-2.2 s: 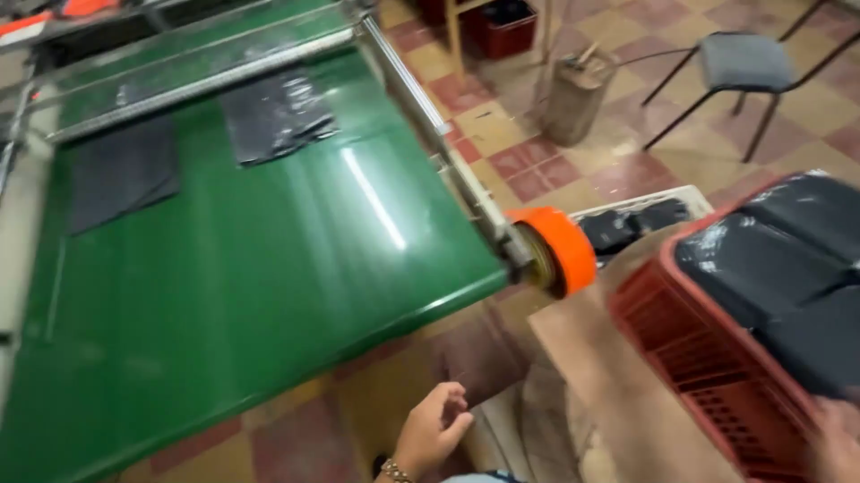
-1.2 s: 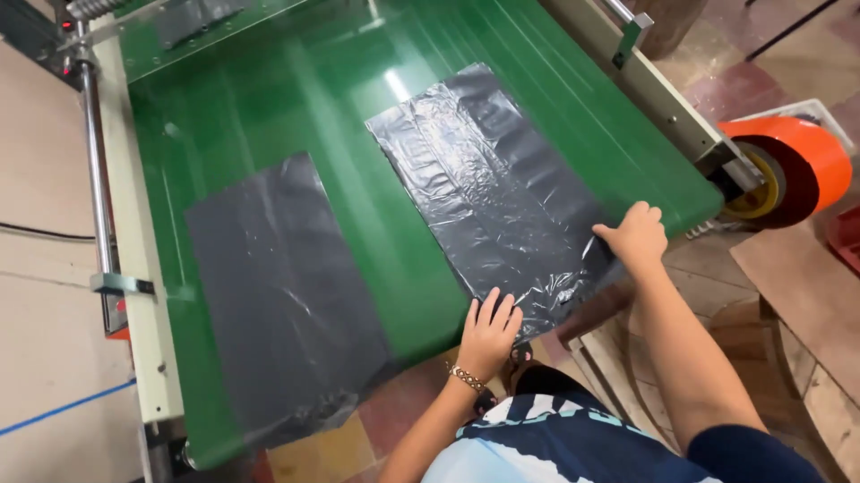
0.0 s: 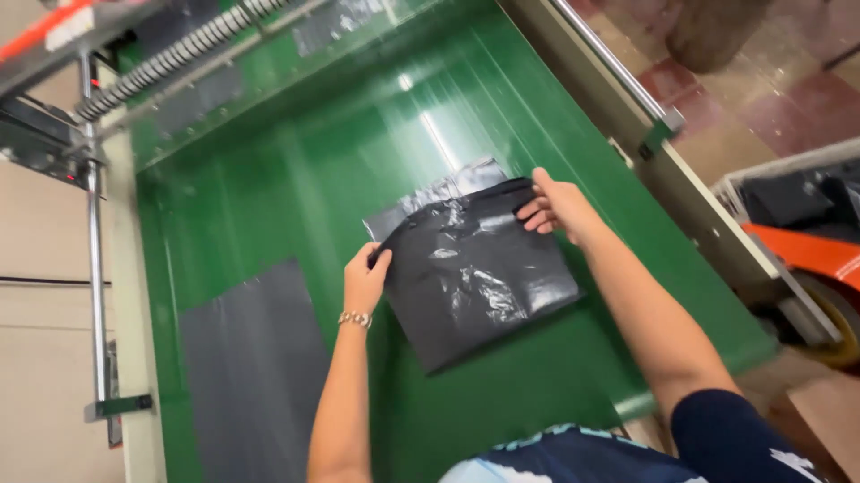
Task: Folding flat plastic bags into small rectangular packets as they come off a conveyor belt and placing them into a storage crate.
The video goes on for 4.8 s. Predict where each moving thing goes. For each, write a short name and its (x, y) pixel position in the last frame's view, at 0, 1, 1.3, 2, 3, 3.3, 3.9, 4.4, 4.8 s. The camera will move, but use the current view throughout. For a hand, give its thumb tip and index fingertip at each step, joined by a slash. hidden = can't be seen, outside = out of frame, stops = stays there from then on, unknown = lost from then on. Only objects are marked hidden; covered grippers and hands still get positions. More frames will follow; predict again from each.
black plastic bag: (477, 275) (467, 279) (468, 283) (468, 287) (509, 290) (501, 293) stops
black plastic bag: (255, 382) (255, 382) (255, 382) (255, 382) (255, 382) (255, 382) (279, 404) (290, 358) (308, 327)
left hand: (390, 255)/(390, 252) (373, 294)/(400, 289) (410, 303)/(382, 290) (447, 344)/(417, 309) (464, 289)/(450, 293) (383, 399)/(366, 391) (330, 456)/(316, 425) (152, 384)/(219, 388) (219, 352)/(219, 355)
right hand: (537, 172)/(530, 196) (537, 263)/(531, 263) (561, 282)/(542, 268) (515, 264)/(517, 221) (545, 308)/(545, 296) (484, 401)/(474, 379) outside (268, 375)/(269, 366) (266, 286)/(283, 265)

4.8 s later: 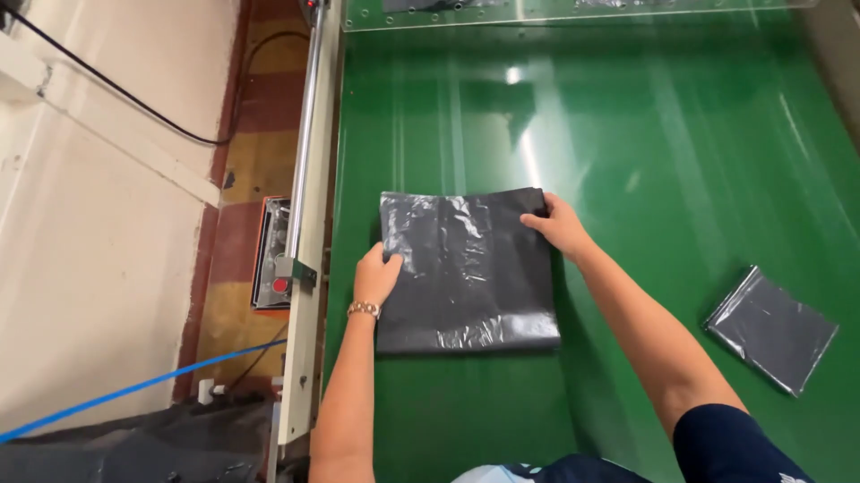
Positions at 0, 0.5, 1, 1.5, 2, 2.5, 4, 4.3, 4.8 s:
black plastic bag: (466, 271) (468, 280) (457, 309) (467, 318) (467, 309) (500, 343) (778, 325) (773, 320) outside
left hand: (402, 260)/(395, 262) (435, 268)/(417, 253) (362, 269)/(408, 275) (469, 319)/(462, 286) (414, 354)/(411, 355) (465, 318)/(478, 357) (759, 300)/(737, 288) (747, 291)/(715, 273) outside
right hand: (517, 216)/(528, 202) (510, 221)/(518, 206) (528, 303)/(529, 298) (458, 340)/(463, 288) (463, 351)/(466, 302) (512, 402)/(497, 387) (812, 351)/(843, 327) (818, 349)/(842, 323) outside

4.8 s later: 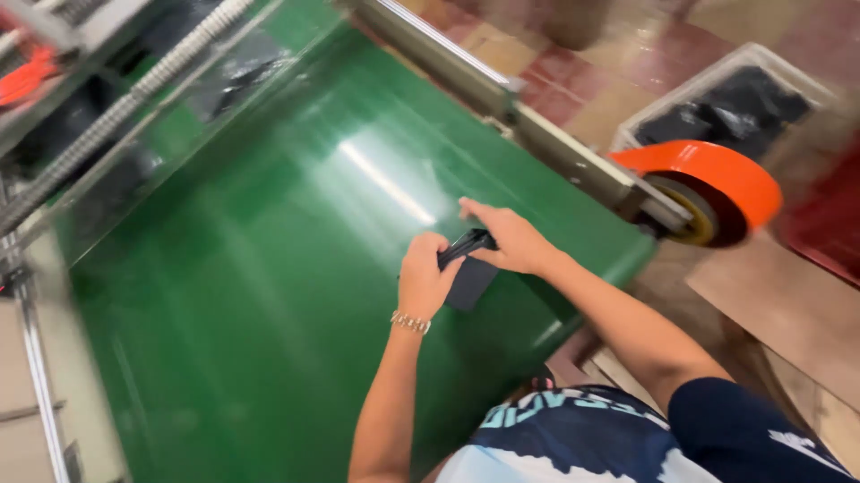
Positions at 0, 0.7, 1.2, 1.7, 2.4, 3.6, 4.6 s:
black plastic bag: (465, 266) outside (857, 350) stops
left hand: (458, 257)/(440, 250) (464, 320)/(464, 313) (428, 356)/(423, 360) (318, 473)/(320, 480) (274, 476)/(276, 480) (274, 477)/(276, 481) (290, 481)/(291, 482)
right hand: (466, 255)/(464, 200) outside (802, 296)/(814, 294) (401, 359)/(395, 340) (389, 376)/(383, 352) (387, 379)/(383, 355) (393, 384)/(389, 361)

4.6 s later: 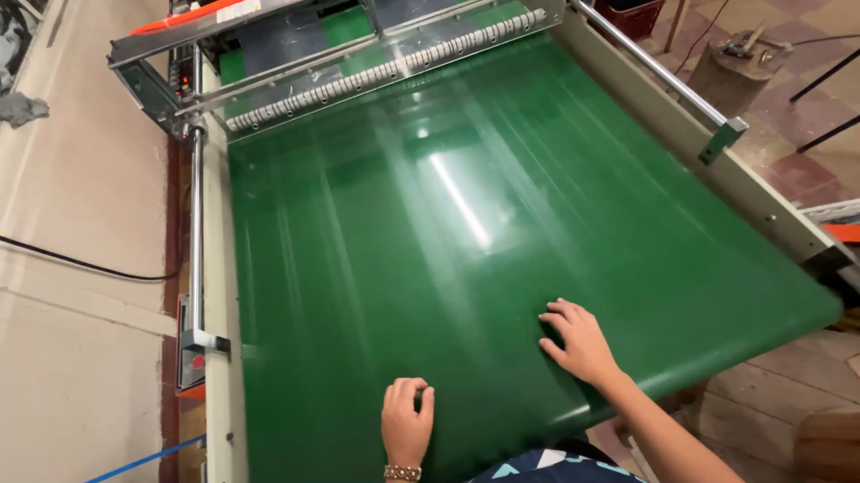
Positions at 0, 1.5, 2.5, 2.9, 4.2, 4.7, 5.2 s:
black plastic bag: (417, 16) (417, 16) (571, 155) (555, 159) (565, 186) (561, 191) (569, 221)
left hand: (427, 391)/(426, 393) (600, 427)/(598, 373) (469, 182)/(466, 185) (474, 180)/(461, 167) (541, 239)/(512, 210) (523, 260)/(519, 267) (563, 275)/(557, 281)
right hand: (543, 341)/(543, 319) (660, 398)/(672, 339) (574, 154)/(574, 144) (549, 159)/(550, 138) (549, 223)/(549, 190) (538, 269)/(524, 233) (561, 299)/(543, 284)

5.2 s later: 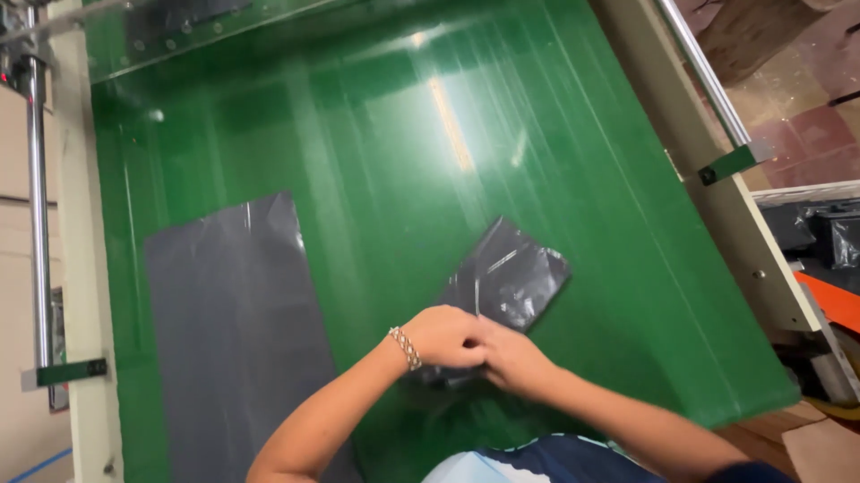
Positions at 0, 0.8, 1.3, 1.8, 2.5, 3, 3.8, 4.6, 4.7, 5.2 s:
black plastic bag: (494, 288) (508, 313) stops
black plastic bag: (239, 342) (239, 342) (239, 342) (244, 368) (286, 277) (277, 279) (253, 316) (248, 327) (246, 325) (281, 393)
left hand: (481, 345)/(476, 343) (448, 334)/(427, 323) outside outside (179, 306)/(194, 307) (168, 295)/(170, 312) (94, 330)/(157, 313) (195, 387)/(169, 353) (196, 392)/(182, 376) (245, 419)/(257, 431)
right hand: (478, 362)/(459, 343) (553, 356)/(559, 338) outside outside (276, 230)/(286, 227) (274, 222)/(284, 208) (277, 319)/(263, 318) (265, 333)/(264, 281) (248, 347)/(238, 299) (273, 460)/(248, 459)

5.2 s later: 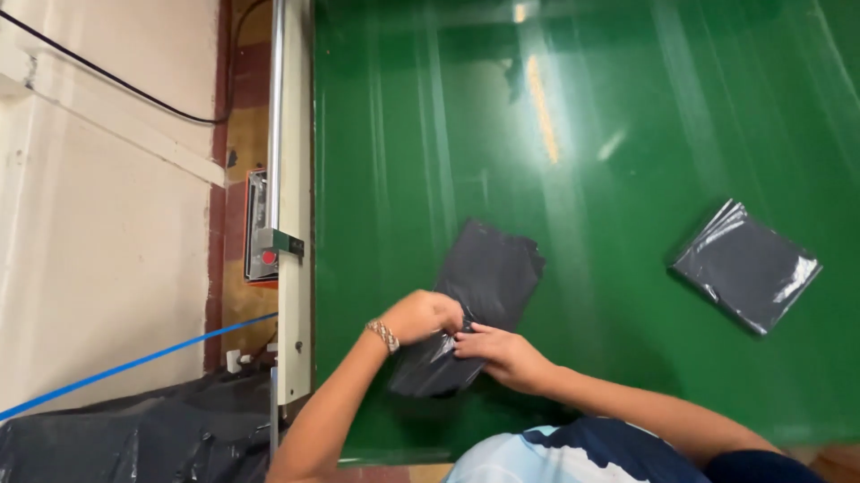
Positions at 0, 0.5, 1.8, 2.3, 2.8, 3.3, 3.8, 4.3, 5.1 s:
black plastic bag: (473, 302) (491, 273) (735, 265) outside outside outside outside hidden hidden
left hand: (459, 313)/(458, 329) (458, 259)/(443, 267) (728, 238)/(700, 218) outside outside outside/(856, 375) (850, 411)/(839, 383) (755, 407)/(743, 392) (519, 417)/(533, 413)
right hand: (476, 358)/(458, 351) (515, 284)/(506, 283) (774, 284)/(820, 259) outside outside outside outside outside (692, 365)/(712, 343)

